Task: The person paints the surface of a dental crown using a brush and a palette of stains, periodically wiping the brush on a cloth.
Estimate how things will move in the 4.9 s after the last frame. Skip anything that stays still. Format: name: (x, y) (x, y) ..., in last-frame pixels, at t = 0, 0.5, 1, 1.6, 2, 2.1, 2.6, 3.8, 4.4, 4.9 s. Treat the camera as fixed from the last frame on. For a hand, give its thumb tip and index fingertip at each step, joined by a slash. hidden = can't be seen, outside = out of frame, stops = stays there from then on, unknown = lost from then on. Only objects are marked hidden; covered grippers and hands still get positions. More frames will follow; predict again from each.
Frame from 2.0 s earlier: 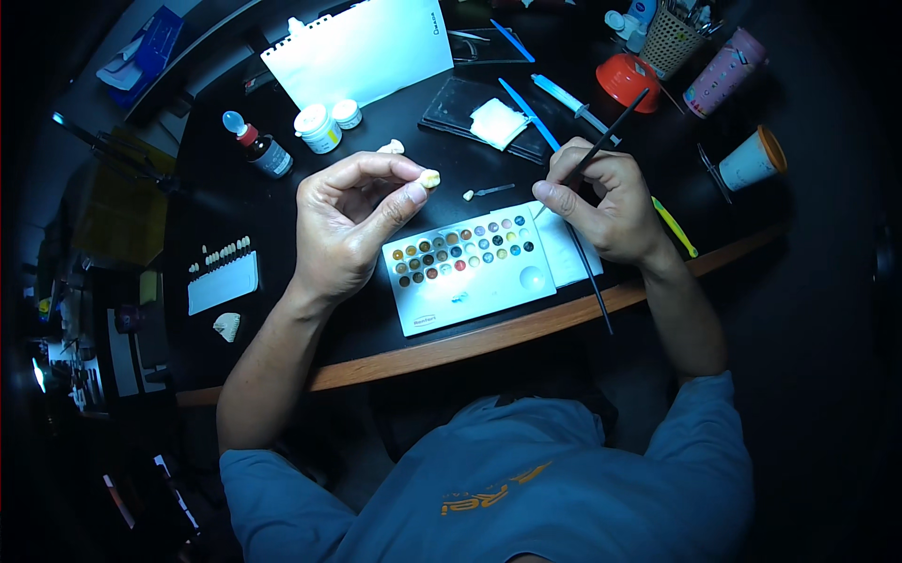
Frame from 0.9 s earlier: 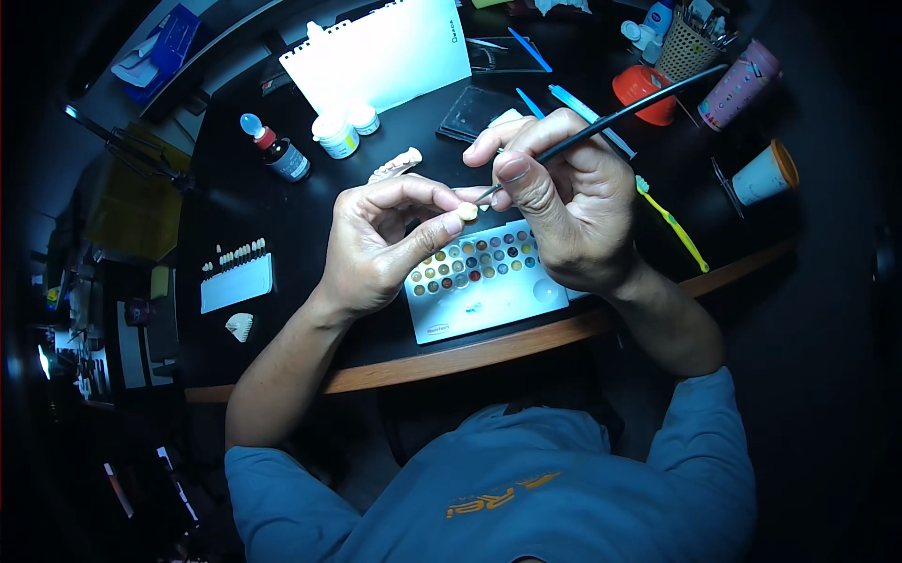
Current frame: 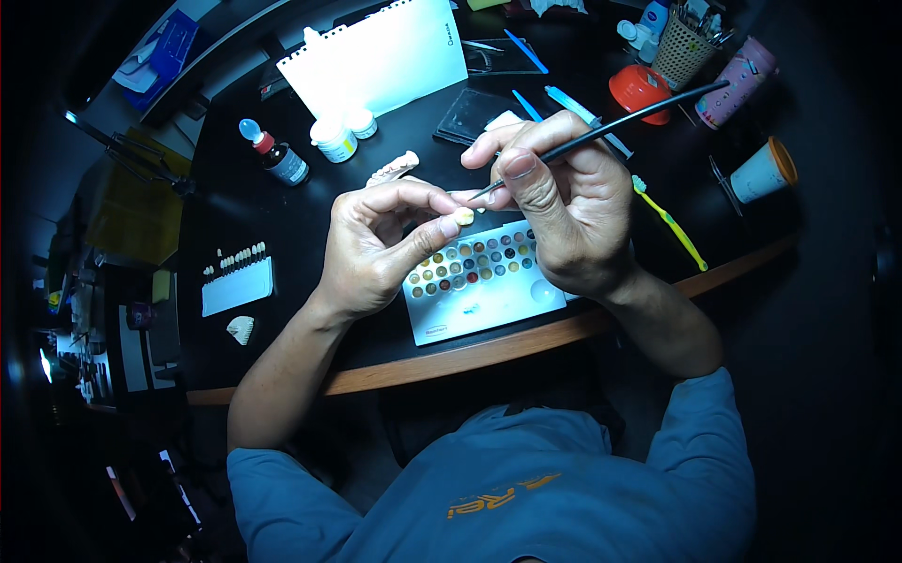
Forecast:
thin black paintbrush: (598, 132) (592, 134) (596, 138) (595, 134) (602, 145) (592, 146) (600, 161) (594, 152) stops
right hand: (512, 175)/(496, 167) (515, 164)/(504, 161) (501, 178)/(493, 176) (503, 176)/(498, 177) (506, 181)/(500, 181) (496, 185)/(492, 184) (493, 195)/(490, 188) (500, 186)/(498, 186) stops

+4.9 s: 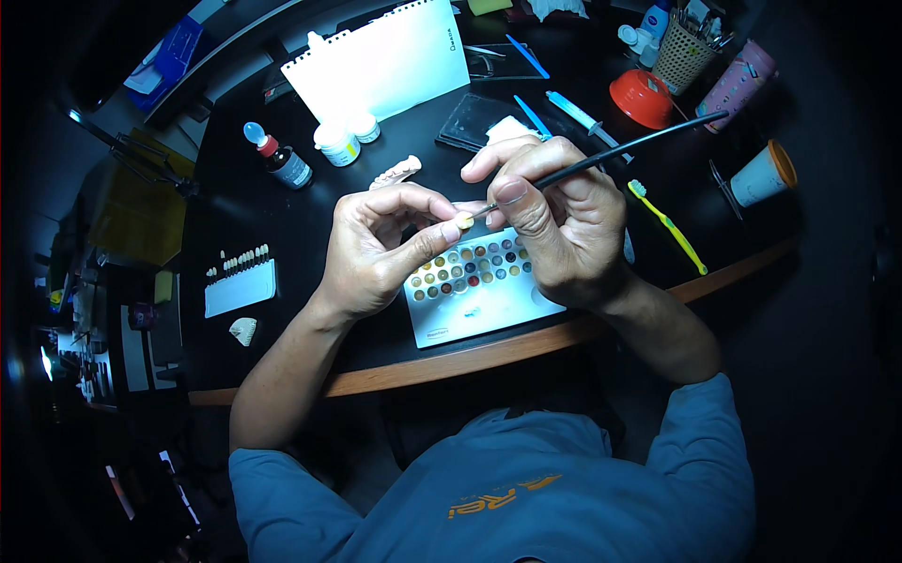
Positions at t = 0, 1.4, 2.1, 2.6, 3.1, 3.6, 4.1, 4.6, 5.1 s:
small ivory dental crown: (464, 220) (462, 219) (461, 221) (459, 221) (462, 221) (457, 211) (459, 232) (458, 241) (453, 242)
thin black paintbrush: (599, 156) (602, 155) (597, 174) (619, 244) (605, 256) (577, 195) (585, 227) stops
left hand: (454, 234)/(453, 220) (453, 234)/(455, 224) (447, 233)/(453, 225) (452, 233)/(455, 218) (451, 235)/(455, 219) (444, 220)/(451, 215) (444, 233)/(448, 231) (440, 241)/(445, 239) (438, 243)/(446, 236)
right hand: (502, 190)/(496, 190) (498, 191)/(497, 187) (484, 203)/(484, 199) (512, 235)/(516, 215) (504, 239)/(504, 224) (520, 196)/(514, 186) (509, 232)/(520, 233) (508, 238)/(511, 243) (502, 241)/(513, 249)

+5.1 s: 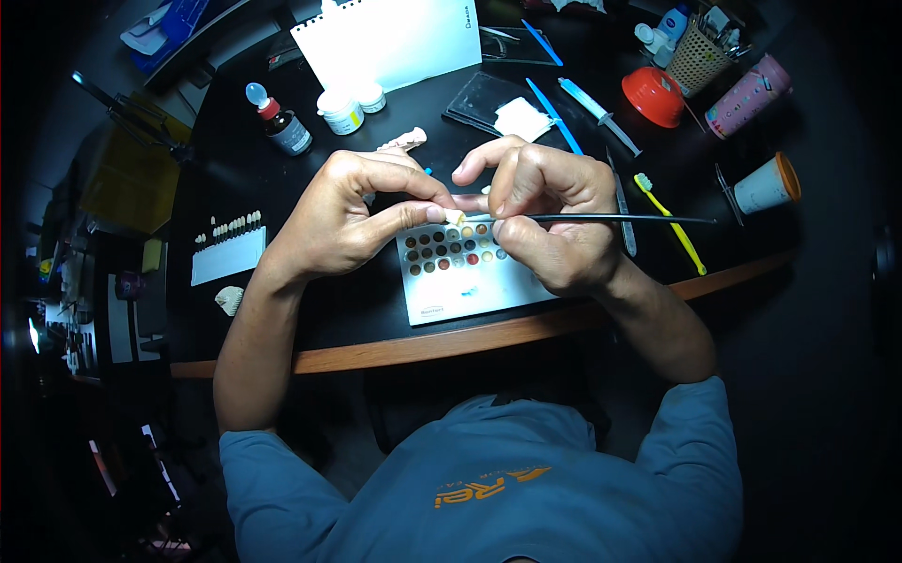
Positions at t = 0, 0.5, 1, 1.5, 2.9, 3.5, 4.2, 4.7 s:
small ivory dental crown: (455, 217) (450, 219) (449, 218) (440, 202) (425, 142) (424, 140) (430, 158) (433, 157)
thin black paintbrush: (589, 217) (587, 220) (586, 221) (597, 174) (546, 139) (571, 134) (593, 125) (583, 132)
small white tissue piece: (523, 120) (523, 120) (523, 120) (523, 120) (523, 120) (522, 115) (540, 83) (528, 122)
left hand: (439, 217)/(448, 211) (437, 221)/(442, 212) (436, 220)/(441, 211) (431, 204)/(436, 202) (417, 150)/(423, 141) (412, 148)/(422, 141) (418, 167)/(428, 157) (422, 163)/(430, 159)
right hand: (507, 219)/(518, 227) (494, 230)/(507, 230) (499, 230)/(511, 235) (555, 162)/(549, 152) (524, 113)/(520, 113) (544, 100)/(549, 99) (566, 78)/(570, 79) (539, 98)/(554, 98)

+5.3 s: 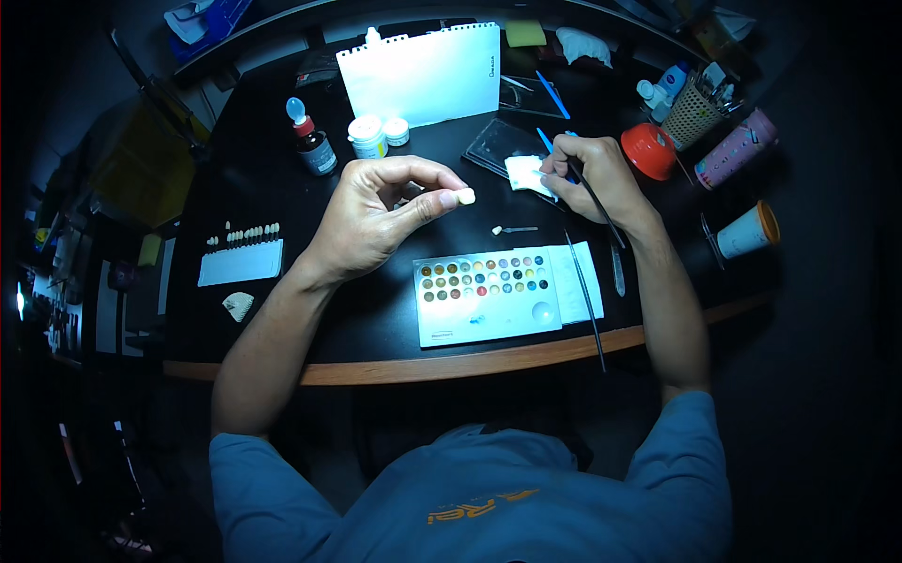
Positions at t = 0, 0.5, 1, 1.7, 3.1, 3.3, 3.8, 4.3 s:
thin black paintbrush: (592, 194) (632, 184) (565, 221) (560, 225) (556, 224) (556, 223) (569, 250) (555, 254)
small white tissue piece: (530, 173) (565, 107) (468, 167) (483, 184) (501, 179) (505, 176) (525, 195) (519, 204)
left hand: (455, 200)/(460, 196) (461, 207)/(467, 201) (464, 208)/(472, 202) (467, 202)/(476, 195) (457, 187)/(470, 181) (465, 197)/(475, 191) (464, 198)/(467, 192) (463, 204)/(465, 198)
right hand: (551, 177)/(565, 176) (597, 118)/(614, 134) (496, 193)/(521, 195) (488, 179)/(514, 184) (491, 184)/(521, 193) (495, 183)/(530, 191) (506, 204)/(533, 201) (503, 211)/(529, 209)

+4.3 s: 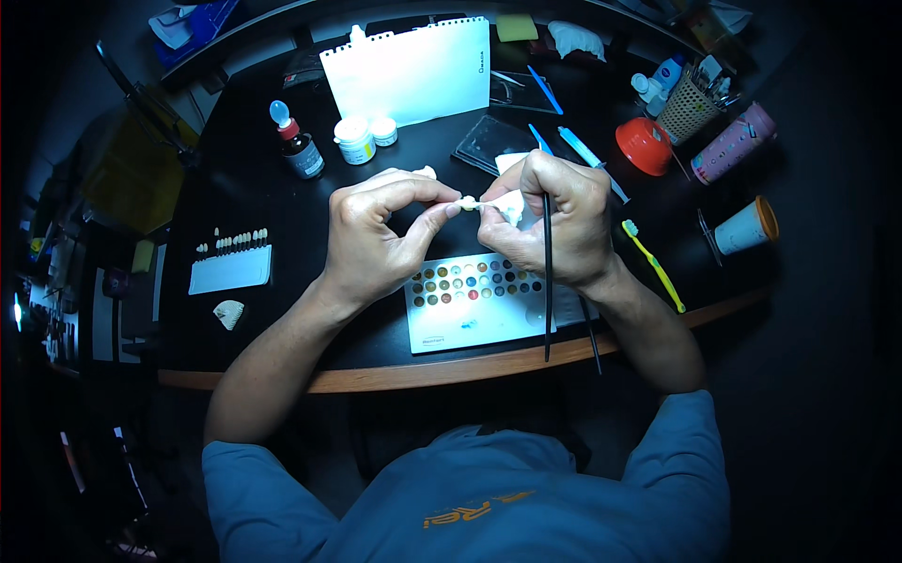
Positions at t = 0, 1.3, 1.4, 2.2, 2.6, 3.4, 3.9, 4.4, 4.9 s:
right hand: (492, 213)/(519, 210) (491, 216)/(509, 209) (492, 217)/(512, 211) (504, 223)/(555, 229) (496, 225)/(525, 220) (494, 220)/(536, 224) (500, 217)/(537, 219) (497, 220)/(529, 220) (492, 219)/(523, 222)

